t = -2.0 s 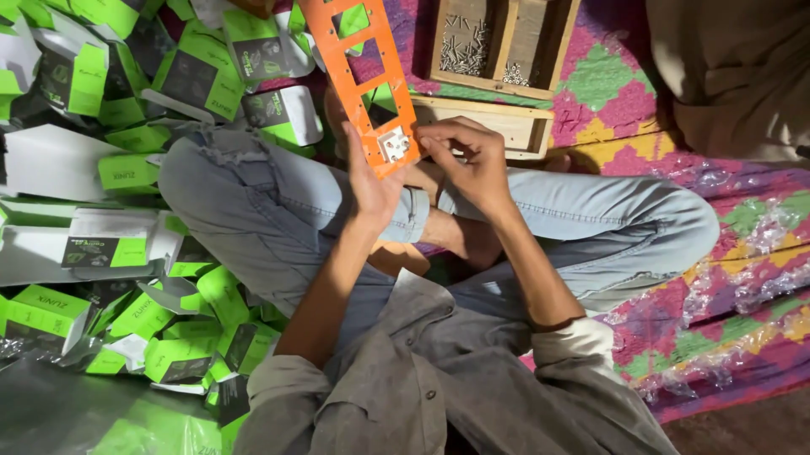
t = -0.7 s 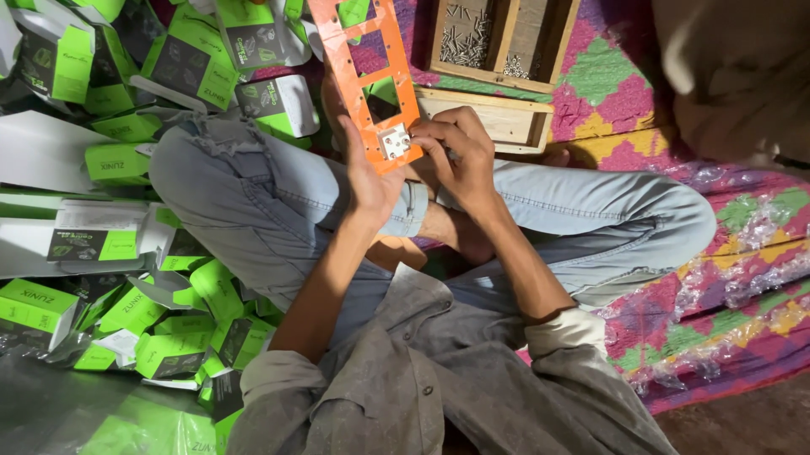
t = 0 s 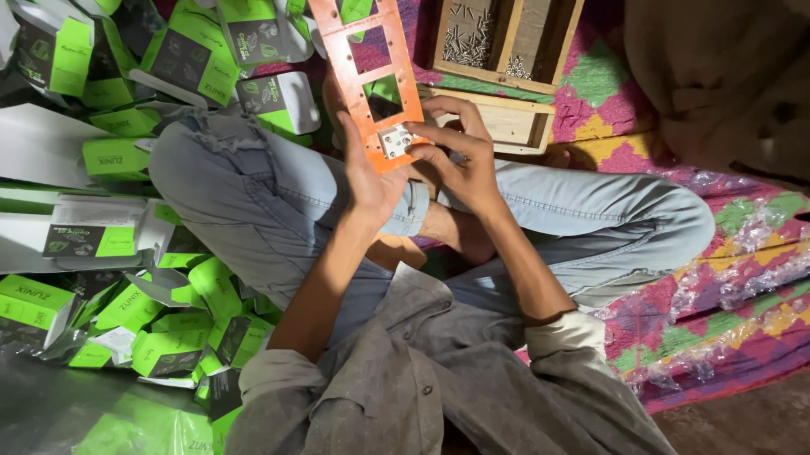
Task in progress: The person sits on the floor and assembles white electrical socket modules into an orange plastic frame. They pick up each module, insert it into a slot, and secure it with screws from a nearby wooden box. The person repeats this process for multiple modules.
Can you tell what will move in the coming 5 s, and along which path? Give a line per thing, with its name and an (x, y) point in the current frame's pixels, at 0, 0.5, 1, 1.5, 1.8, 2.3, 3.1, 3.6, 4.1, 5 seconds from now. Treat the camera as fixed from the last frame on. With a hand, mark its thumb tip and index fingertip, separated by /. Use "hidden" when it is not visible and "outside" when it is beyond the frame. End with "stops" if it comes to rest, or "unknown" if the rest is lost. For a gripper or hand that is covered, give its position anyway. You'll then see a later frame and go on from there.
orange plastic frame with white socket: (368, 56) (373, 55) (380, 49) (369, 44) (369, 45) (371, 40) (381, 41) (368, 40) (351, 40) (351, 51)
left hand: (336, 118)/(377, 85) (340, 118)/(380, 87) (357, 133)/(353, 93) (347, 127)/(342, 87) (346, 121)/(350, 81) (346, 113)/(379, 82) (351, 112)/(395, 88) (342, 113)/(385, 82) (330, 110)/(376, 79) (328, 113)/(373, 86)
right hand: (410, 155)/(410, 124) (417, 144)/(418, 130) (425, 138)/(425, 131) (416, 135)/(420, 125) (420, 139)/(422, 126) (423, 138)/(425, 126) (422, 140)/(425, 128) (419, 140)/(418, 127) (412, 153)/(413, 135) (411, 151)/(419, 135)

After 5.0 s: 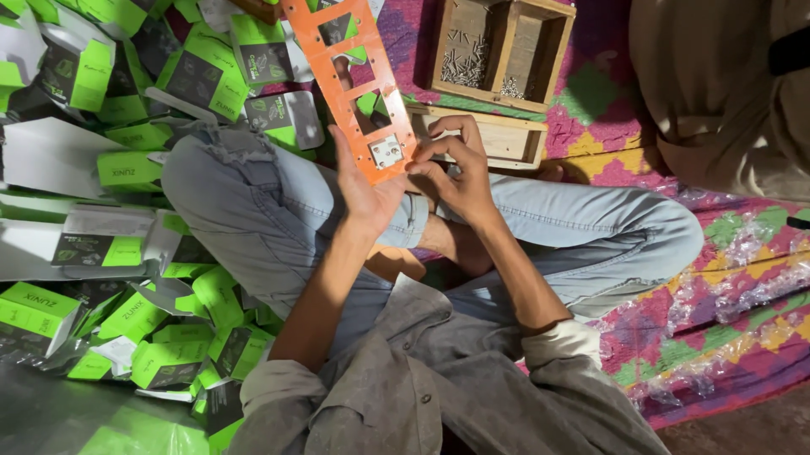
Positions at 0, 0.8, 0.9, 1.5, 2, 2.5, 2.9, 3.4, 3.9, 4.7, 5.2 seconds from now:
orange plastic frame with white socket: (352, 73) (440, 69) (424, 64) (396, 79) (397, 81) (390, 86) (397, 86) (392, 85) (395, 84) (381, 84) (392, 85)
left hand: (329, 130)/(372, 105) (411, 151)/(382, 124) (425, 151)/(385, 122) (421, 154)/(404, 120) (424, 151)/(407, 122) (419, 149)/(401, 124) (421, 152)/(406, 127) (417, 150)/(401, 127) (420, 152)/(403, 129) (411, 146)/(393, 125) (417, 148)/(399, 127)
right hand: (408, 166)/(416, 151) (423, 154)/(409, 131) (436, 146)/(420, 126) (482, 79)/(477, 64) (487, 77)/(479, 70) (466, 115)/(471, 110) (443, 146)/(432, 137) (442, 153)/(439, 139) (438, 153)/(439, 145) (436, 167)/(434, 155) (425, 171)/(425, 161)

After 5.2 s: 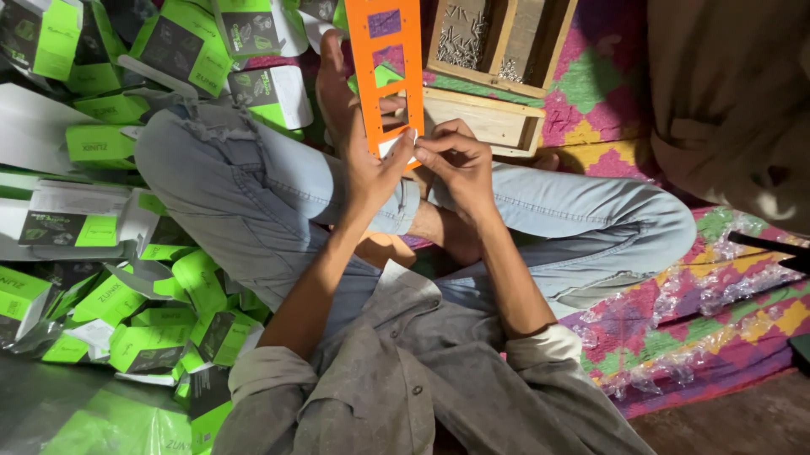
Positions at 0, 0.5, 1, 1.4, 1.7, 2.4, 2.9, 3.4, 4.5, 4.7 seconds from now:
orange plastic frame with white socket: (389, 61) (396, 59) (393, 73) (410, 151) (410, 152) (410, 163) (413, 154) (417, 156) (422, 160) (423, 162)
left hand: (412, 131)/(395, 107) (417, 138)/(402, 108) (446, 183)/(445, 114) (453, 203)/(473, 153) (459, 204)/(480, 140) (377, 104)/(423, 99) (380, 95)/(426, 85) (384, 97)/(425, 92) (394, 99)/(436, 93) (395, 99)/(440, 96)
right hand: (420, 155)/(420, 145) (422, 156)/(431, 141) (467, 126)/(459, 121) (479, 144)/(477, 138) (491, 122)/(484, 125) (519, 75)/(510, 73) (524, 60)/(529, 54) (447, 102)/(448, 90) (451, 100)/(454, 92) (451, 101)/(457, 94)

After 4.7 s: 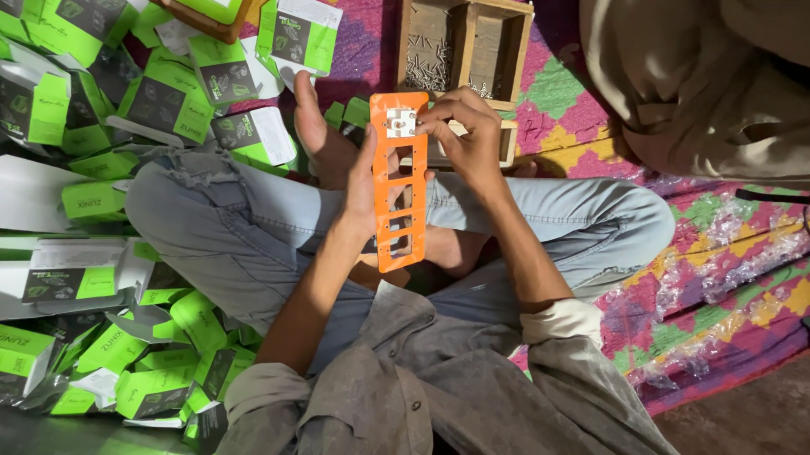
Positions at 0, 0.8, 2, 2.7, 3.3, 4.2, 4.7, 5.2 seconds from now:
orange plastic frame with white socket: (400, 183) (391, 178) (384, 170) (446, 161) (448, 183) (447, 215) (454, 212) (454, 206)
left hand: (365, 128)/(410, 119) (342, 123)/(397, 112) (336, 122)/(384, 106) (398, 143)/(392, 119) (407, 181)/(406, 168) (405, 189)/(408, 189) (409, 185)/(412, 189) (410, 183)/(413, 185)
right hand: (419, 124)/(424, 117) (407, 140)/(405, 127) (404, 150)/(413, 112) (460, 167)/(447, 121) (464, 93)/(459, 81) (486, 145)/(484, 130) (519, 105)/(515, 93) unknown

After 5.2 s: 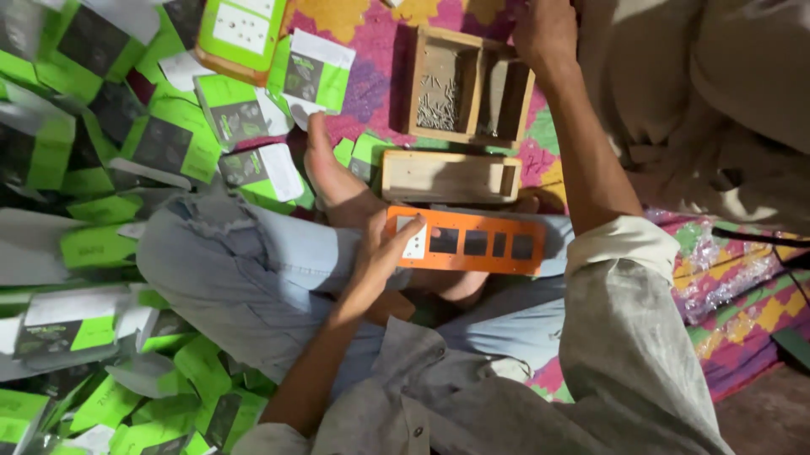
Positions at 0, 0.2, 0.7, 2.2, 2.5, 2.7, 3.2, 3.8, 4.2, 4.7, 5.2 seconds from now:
orange plastic frame with white socket: (464, 241) (464, 242) (464, 237) (455, 206) (455, 200) (449, 194) (443, 192) (445, 191) (446, 190) (443, 199) (441, 200)
white switch module: hidden hidden (543, 85) (444, 216) (442, 212) (428, 216) (413, 211) stops
left hand: (422, 219)/(423, 220) (421, 221)/(423, 221) (418, 215)/(420, 214) (401, 202)/(404, 199) (397, 199)/(400, 196) (405, 206)/(396, 195) (410, 211)/(397, 192) (412, 208)/(401, 193) (413, 207)/(401, 190) (413, 210)/(397, 194) (414, 211)/(397, 195)

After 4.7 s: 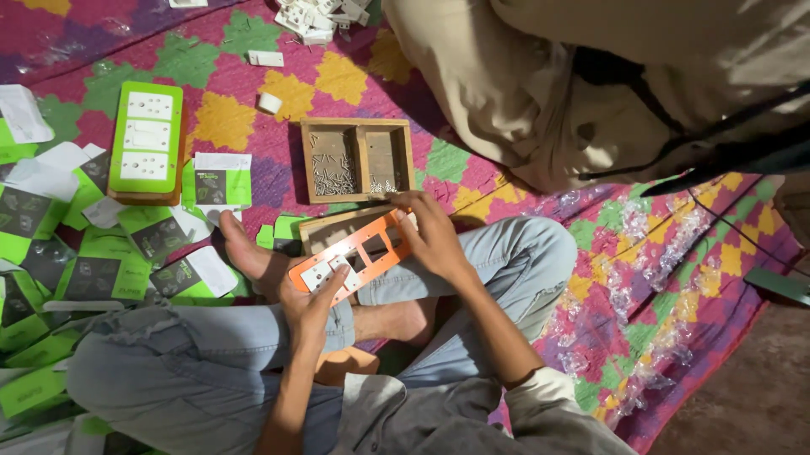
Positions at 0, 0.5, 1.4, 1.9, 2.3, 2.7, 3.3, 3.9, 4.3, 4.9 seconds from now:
orange plastic frame with white socket: (364, 252) (364, 253) (364, 251) (363, 252) (364, 252) (357, 252) (357, 235) (366, 243) (369, 242) (376, 249)
white switch module: (343, 268) (345, 273) (344, 272) (345, 270) (347, 271) (350, 273) (337, 263) (354, 265) (366, 263) (353, 267)
left hand: (343, 270)/(326, 260) (344, 270)/(326, 261) (343, 269)/(326, 258) (344, 268)/(326, 259) (344, 269)/(326, 261) (343, 268)/(324, 257) (315, 260)/(311, 254) (301, 263)/(320, 254) (299, 263)/(321, 257) (343, 268)/(329, 257)
right hand: (400, 212)/(399, 195) (393, 216)/(396, 205) (394, 215)/(397, 205) (393, 216)/(397, 207) (394, 217)/(396, 207) (378, 242)/(377, 228) (354, 277)/(352, 261) (350, 275)/(359, 253) (367, 268)/(364, 252) (360, 267)/(361, 254)

